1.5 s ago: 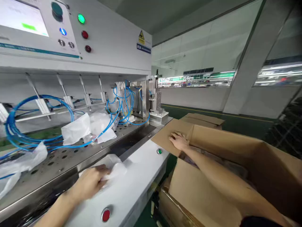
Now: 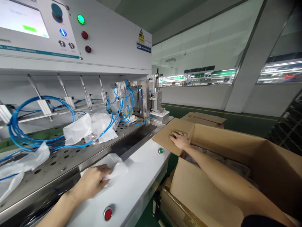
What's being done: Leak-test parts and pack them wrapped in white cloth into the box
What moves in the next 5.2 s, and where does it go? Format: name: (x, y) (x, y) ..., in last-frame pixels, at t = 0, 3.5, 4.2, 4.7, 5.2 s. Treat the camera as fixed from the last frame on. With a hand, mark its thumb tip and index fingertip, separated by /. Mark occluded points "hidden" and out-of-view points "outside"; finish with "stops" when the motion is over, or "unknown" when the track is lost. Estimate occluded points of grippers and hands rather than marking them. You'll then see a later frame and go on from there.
white cloth bag: (113, 168) (114, 161) (113, 174) (111, 172) (104, 179)
clear plastic part: hidden hidden (111, 194) (124, 172) (115, 183)
left hand: (111, 177)/(109, 179) (102, 162)/(106, 160) (106, 165)/(107, 159) (106, 165)/(109, 167) (103, 162)/(101, 173)

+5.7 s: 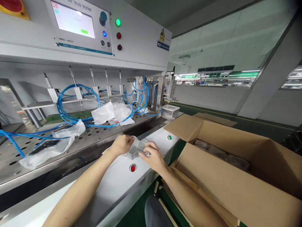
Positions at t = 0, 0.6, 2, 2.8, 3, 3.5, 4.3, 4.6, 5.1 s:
white cloth bag: (134, 148) (113, 146) (114, 150) (119, 151) (121, 145) (132, 136) (130, 143) (142, 145) (140, 150)
left hand: (133, 139)/(131, 147) (135, 148)/(136, 146) (138, 152)/(139, 151) (141, 151)/(141, 153) (140, 154)/(141, 154) (142, 152)/(144, 144) (143, 151)/(145, 152) (141, 144)/(141, 140) (139, 144)/(142, 145)
right hand: (140, 153)/(143, 154) (135, 156)/(136, 156) unknown

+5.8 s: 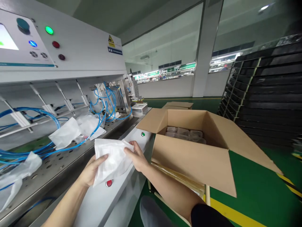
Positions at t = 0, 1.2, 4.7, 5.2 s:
white cloth bag: (112, 160) (144, 151) hidden hidden
white cloth bag: (10, 186) hidden outside outside
left hand: (110, 155)/(112, 152) (144, 152)/(140, 143) outside outside
right hand: (123, 150)/(125, 145) (151, 143)/(151, 139) unknown

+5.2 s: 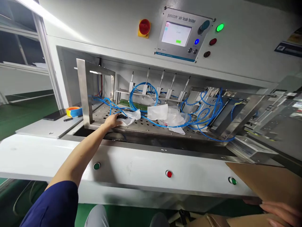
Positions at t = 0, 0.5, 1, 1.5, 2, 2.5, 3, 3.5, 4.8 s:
white cloth bag: (124, 122) (139, 136) (192, 198) (204, 182) (169, 178) (190, 202) (193, 211) (190, 200) (211, 196)
clear plastic part: (121, 117) (136, 126) (185, 171) (206, 171) (224, 172) (215, 178) (216, 182) (222, 188) (229, 166)
left hand: (121, 123)/(119, 115) (132, 133)/(137, 122) (178, 180)/(184, 162) (188, 164)/(187, 165) (167, 158)/(171, 160) (203, 172)/(205, 184) (207, 178)/(202, 178) (206, 170)/(201, 179) (220, 166)/(214, 171)

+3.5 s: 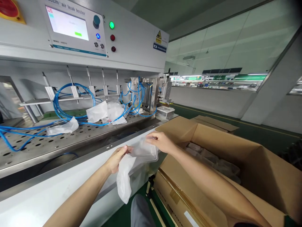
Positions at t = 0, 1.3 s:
white cloth bag: (125, 177) (140, 161)
clear plastic part: (144, 150) (145, 132)
left hand: (128, 145)/(134, 152) (139, 136)/(142, 140)
right hand: (146, 140)/(145, 138) (150, 137)/(153, 123)

